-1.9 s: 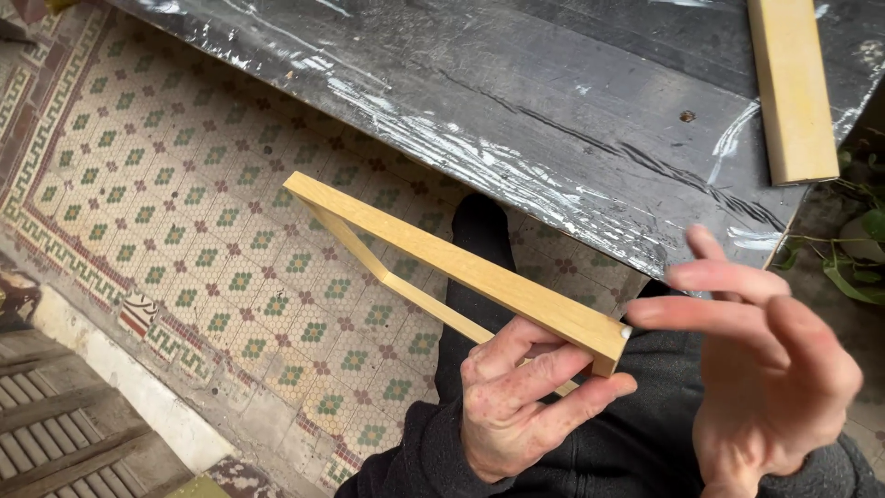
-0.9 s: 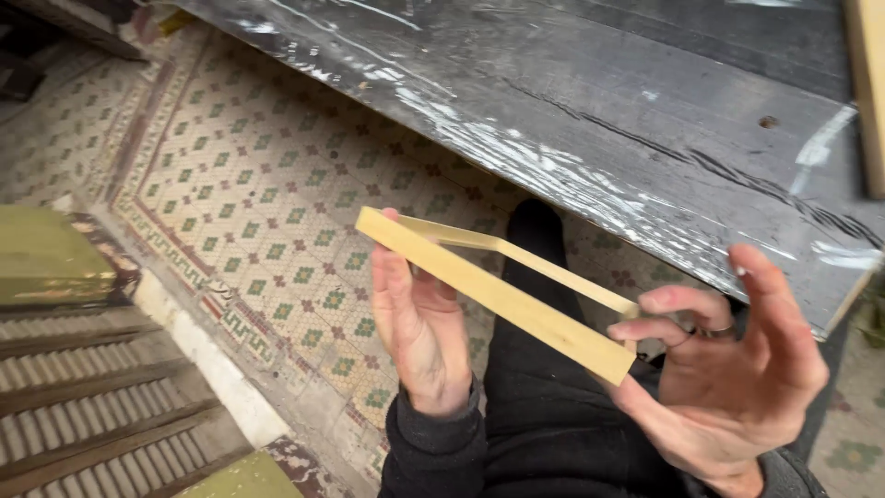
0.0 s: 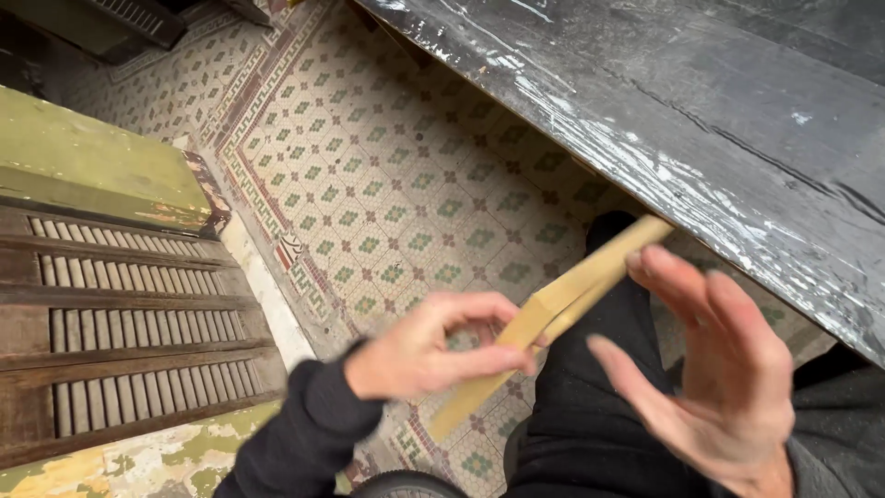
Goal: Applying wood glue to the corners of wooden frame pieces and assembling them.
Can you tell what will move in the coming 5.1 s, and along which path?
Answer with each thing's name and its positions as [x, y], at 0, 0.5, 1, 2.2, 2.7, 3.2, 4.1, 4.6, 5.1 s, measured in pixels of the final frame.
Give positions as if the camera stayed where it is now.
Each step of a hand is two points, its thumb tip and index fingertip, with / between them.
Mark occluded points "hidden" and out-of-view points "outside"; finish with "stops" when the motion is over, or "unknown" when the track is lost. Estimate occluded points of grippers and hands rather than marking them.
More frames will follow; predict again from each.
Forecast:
light wooden rectangular frame: [553, 311] [490, 234] [488, 218] [523, 210] [523, 208] [540, 200] [563, 296] [537, 336] [390, 325]
left hand: [525, 364]/[545, 343] [671, 359]/[672, 339] [683, 356]/[686, 337] [693, 363]/[697, 341] [690, 366]/[698, 341] [687, 348]/[694, 325] [476, 327]/[460, 234] [485, 397]/[503, 364] [642, 376]/[631, 374]
right hand: [595, 366]/[702, 275] outside/[837, 399] outside/[843, 394] outside [844, 495]/outside [841, 457]/outside [667, 355]/[766, 294] [645, 374]/[731, 296] outside/[801, 405]

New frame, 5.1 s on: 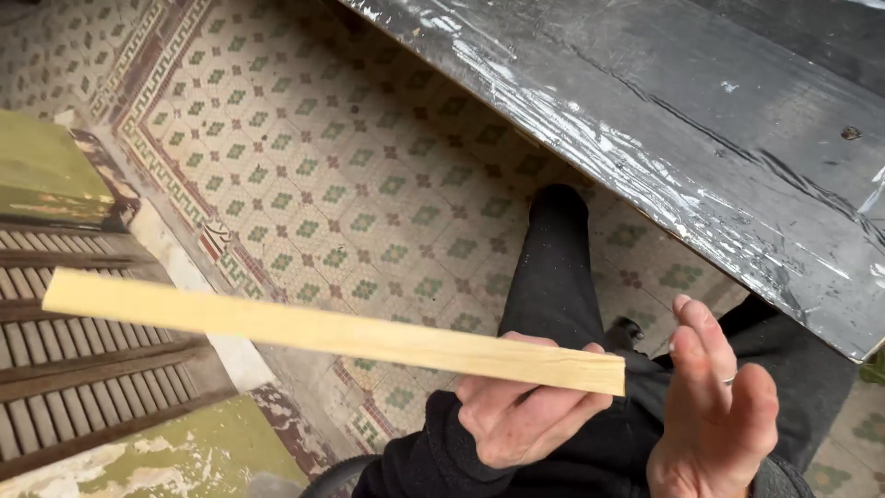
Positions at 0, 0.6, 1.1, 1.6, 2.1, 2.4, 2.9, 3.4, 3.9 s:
light wooden rectangular frame: [339, 335] [393, 285] [462, 252] [471, 249] [459, 245] [464, 247] [466, 249] [470, 244] [480, 250]
left hand: [611, 367]/[599, 369] [625, 358]/[606, 357] [639, 355]/[608, 356] [646, 359]/[614, 357] [631, 346]/[597, 346] [633, 352]/[609, 347] [637, 356]/[604, 356] [626, 357]/[594, 350] [625, 364]/[585, 353]
right hand: outside/[769, 389] outside/[742, 396] [713, 479]/[753, 334] [746, 470]/[815, 356] [735, 443]/[758, 358] [720, 469]/[747, 346] [697, 466]/[800, 349] [717, 489]/[727, 317] [702, 477]/[771, 355]

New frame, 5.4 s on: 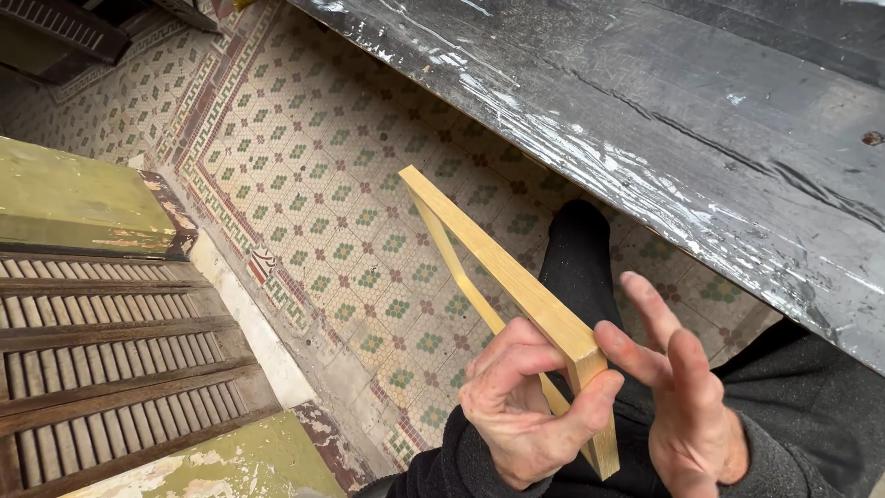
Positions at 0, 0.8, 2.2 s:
light wooden rectangular frame: [501, 270] [512, 270] [350, 295]
left hand: [612, 382]/[572, 362] [616, 384]/[578, 361] [594, 336]/[595, 334]
right hand: [736, 488]/[692, 317] [665, 411]/[705, 247] [597, 320]/[613, 203]

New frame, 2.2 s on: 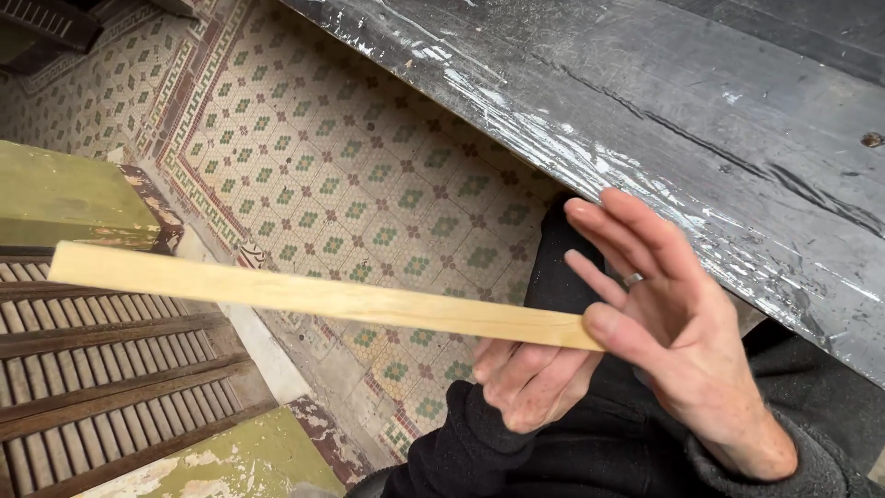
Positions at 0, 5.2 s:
light wooden rectangular frame: [332, 297] [453, 250]
left hand: [587, 335]/[587, 333] [568, 344]/[524, 332]

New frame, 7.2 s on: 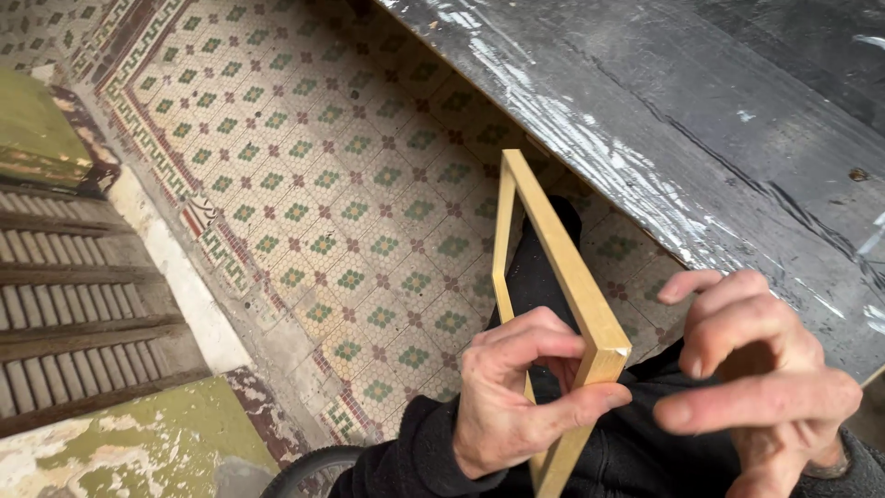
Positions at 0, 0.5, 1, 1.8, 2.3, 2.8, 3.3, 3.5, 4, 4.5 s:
light wooden rectangular frame: [567, 270] [428, 359] [406, 357] [409, 354] [424, 362] [429, 370] [448, 367] [438, 369] [406, 358] [399, 356]
left hand: [623, 400]/[595, 360] [511, 376]/[507, 329] [508, 381]/[499, 323] [524, 400]/[513, 349] [529, 411]/[525, 358] [499, 389]/[492, 338] [504, 381]/[502, 320] [513, 387]/[510, 321] [524, 368]/[491, 353] [525, 369]/[493, 350]
right hand: outside/[673, 397] outside/[570, 309] outside/[557, 344] outside/[589, 386] [569, 415]/[629, 305] [589, 491]/[653, 380] outside/[682, 430] [646, 476]/[718, 362] [780, 484]/[689, 273] [807, 400]/[651, 274]

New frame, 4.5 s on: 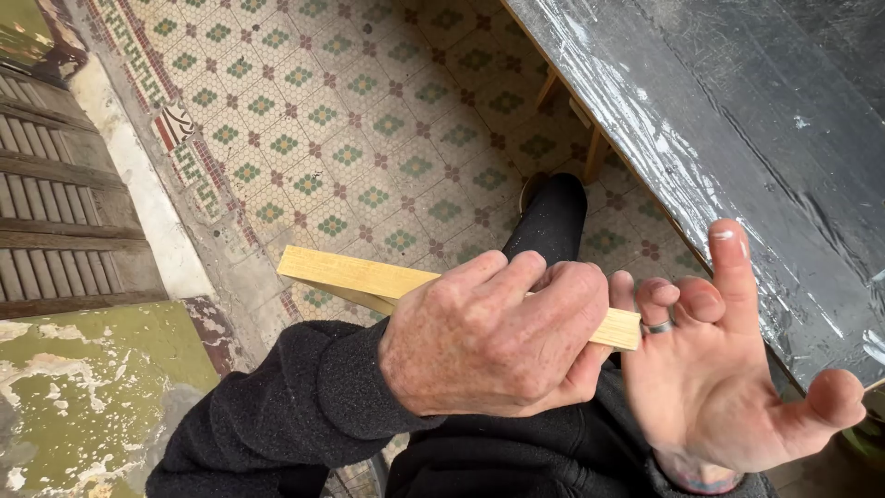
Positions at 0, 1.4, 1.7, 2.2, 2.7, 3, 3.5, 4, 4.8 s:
light wooden rectangular frame: [459, 295] [477, 299] [485, 310] [488, 310] [494, 312] [573, 310] [577, 279] [578, 251] [581, 220]
left hand: [601, 327]/[570, 302] [615, 356]/[580, 323] [619, 366]/[592, 331] [624, 374]/[591, 336] [605, 381]/[582, 348] [537, 355]/[528, 380] [483, 303]/[479, 355] [508, 348]/[560, 358] [626, 427]/[623, 308]
right hand: [871, 399]/[722, 257] [808, 495]/[704, 340] outside/[658, 339] [701, 479]/[754, 362] [680, 476]/[777, 338] [715, 442]/[742, 316] [703, 437]/[698, 341] [570, 395]/[659, 290] [829, 435]/[638, 275]

